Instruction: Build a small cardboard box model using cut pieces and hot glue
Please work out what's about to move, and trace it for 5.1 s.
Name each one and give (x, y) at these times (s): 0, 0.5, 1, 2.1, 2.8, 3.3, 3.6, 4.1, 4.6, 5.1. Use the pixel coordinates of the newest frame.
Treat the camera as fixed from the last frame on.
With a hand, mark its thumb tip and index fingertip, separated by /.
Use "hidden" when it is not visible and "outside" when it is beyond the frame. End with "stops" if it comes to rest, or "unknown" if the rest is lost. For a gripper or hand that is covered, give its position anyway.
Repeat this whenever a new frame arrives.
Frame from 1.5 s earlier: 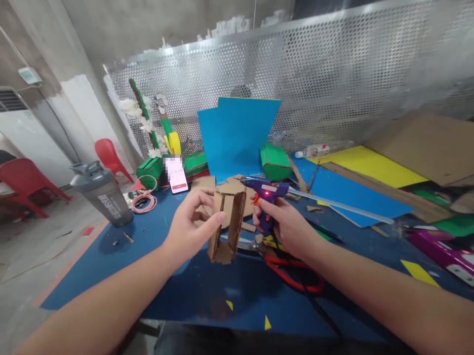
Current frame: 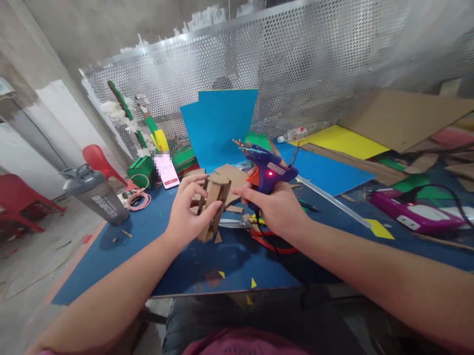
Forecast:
small cardboard box model: (212, 205) (212, 198) (213, 197) (207, 196) (205, 186) (194, 197) (171, 183) (182, 196) (193, 202) (189, 198)
blue hot glue gun: (268, 171) (259, 172) (259, 175) (262, 174) (291, 151) (324, 175) (310, 183) stops
notched brown cardboard sheet: (234, 179) (234, 179) (234, 179) (234, 179) (234, 179) (234, 179) (218, 191) (217, 193) (217, 192) (220, 168)
left hand: (220, 201)/(206, 202) (220, 206)/(207, 203) (220, 212)/(208, 205) (205, 202)/(205, 179) (206, 193)/(195, 175) (185, 174)/(200, 177) (160, 169)/(179, 166) (176, 176)/(190, 179) (185, 180)/(202, 184) (179, 178)/(192, 178)
right hand: (231, 186)/(248, 179) (233, 182)/(239, 183) (226, 193)/(230, 183) (230, 188)/(242, 185) (283, 160)/(288, 156) (296, 168)/(303, 166) (250, 195)/(250, 191) (239, 195)/(239, 183) (237, 186)/(241, 180) (244, 177)/(247, 163)

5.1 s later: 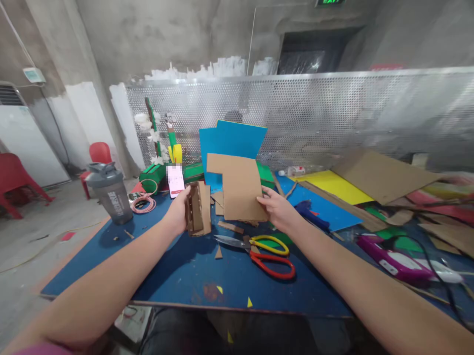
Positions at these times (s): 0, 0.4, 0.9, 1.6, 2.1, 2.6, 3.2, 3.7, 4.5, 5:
small cardboard box model: (198, 208) (205, 211) (207, 216) stops
notched brown cardboard sheet: (240, 186) (229, 190) (215, 197) (202, 203) (207, 208) stops
left hand: (192, 188)/(204, 191) (204, 188)/(205, 193) (212, 192)/(206, 195) (215, 198)/(204, 192) (214, 194)/(204, 194) (213, 192)/(204, 192) (213, 195)/(204, 193) (214, 194)/(205, 192) (210, 189)/(206, 192) (211, 190)/(207, 193)
right hand: (252, 199)/(255, 187) (250, 200)/(251, 188) (246, 205)/(246, 192) (245, 208)/(248, 193) stops

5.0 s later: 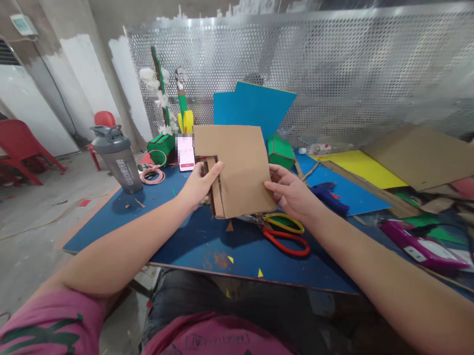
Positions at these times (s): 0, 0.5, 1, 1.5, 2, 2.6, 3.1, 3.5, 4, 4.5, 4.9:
notched brown cardboard sheet: (241, 170) (239, 170) (239, 171) (238, 174) (236, 169) (237, 164) (225, 160) (227, 156) stops
scissors with red and yellow handles: (269, 228) (269, 228) (269, 228) (269, 228) (269, 228) (269, 228) (268, 222) (271, 239) (276, 205) (278, 183) (278, 185)
left hand: (224, 160)/(218, 164) (227, 161)/(220, 163) (224, 158)/(221, 164) (218, 159)/(227, 171) (215, 156)/(228, 169) (213, 152)/(227, 162) (202, 152)/(218, 159) (201, 147)/(213, 152) (203, 148)/(212, 152) stops
right hand: (261, 183)/(263, 168) (260, 183)/(261, 169) (261, 183)/(261, 170) (267, 168)/(253, 173) (276, 161)/(261, 174) (313, 183)/(320, 188) (277, 235)/(279, 225) (265, 262)/(280, 255) (269, 215)/(283, 215) (257, 186)/(281, 186) (255, 186)/(275, 186)

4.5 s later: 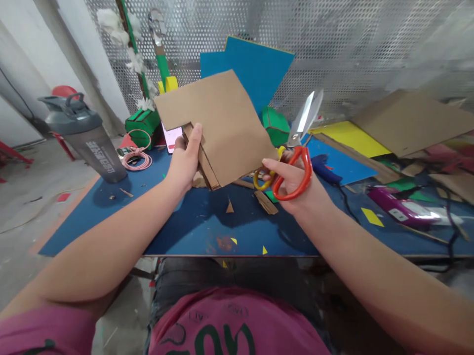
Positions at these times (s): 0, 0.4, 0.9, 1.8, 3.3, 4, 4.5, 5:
notched brown cardboard sheet: (224, 128) (223, 131) (220, 139) (224, 132) (227, 137) (228, 131) stops
scissors with red and yellow handles: (290, 156) (288, 158) (299, 194) (292, 155) (280, 166) stops
left hand: (197, 124)/(199, 128) (196, 122)/(200, 130) (195, 127)/(204, 134) (198, 126)/(202, 130) (212, 138)/(197, 133) (214, 132)/(199, 124) stops
right hand: (258, 164)/(281, 162) (255, 163)/(275, 163) (282, 188)/(294, 212) (266, 159)/(278, 159) (256, 170)/(268, 172) stops

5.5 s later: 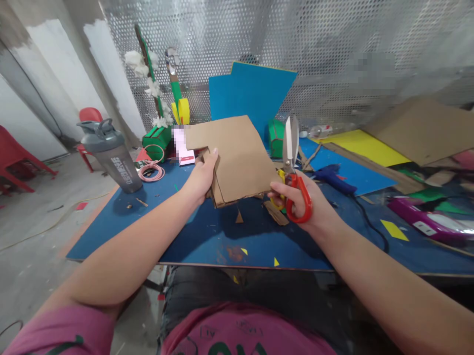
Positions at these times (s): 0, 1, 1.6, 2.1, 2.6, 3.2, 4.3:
small cardboard box model: (215, 187) (216, 187) (215, 187) (220, 197) (222, 196) (221, 188) (219, 189)
notched brown cardboard sheet: (238, 157) (239, 160) (238, 158) (239, 165) (238, 168) (234, 160) (232, 157)
scissors with red and yellow handles: (291, 177) (290, 179) (292, 179) (290, 178) (288, 179) (298, 238) (286, 234)
left hand: (217, 146)/(214, 150) (219, 147)/(215, 151) (218, 146)/(215, 150) (217, 154)/(225, 161) (216, 157)/(227, 164) (210, 154)/(222, 159) (209, 148)/(215, 153)
right hand: (264, 184)/(278, 180) (264, 185)/(275, 181) (266, 185)/(277, 180) (263, 186)/(277, 180) (266, 182)/(276, 183) (283, 236)/(299, 251) (262, 240)/(283, 243)

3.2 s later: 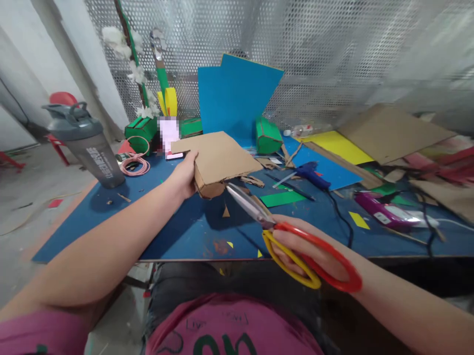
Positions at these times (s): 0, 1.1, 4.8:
scissors with red and yellow handles: (280, 232) (269, 228) (268, 223)
right hand: (266, 230)/(280, 244) (246, 235)/(266, 237) (258, 222)/(267, 239)

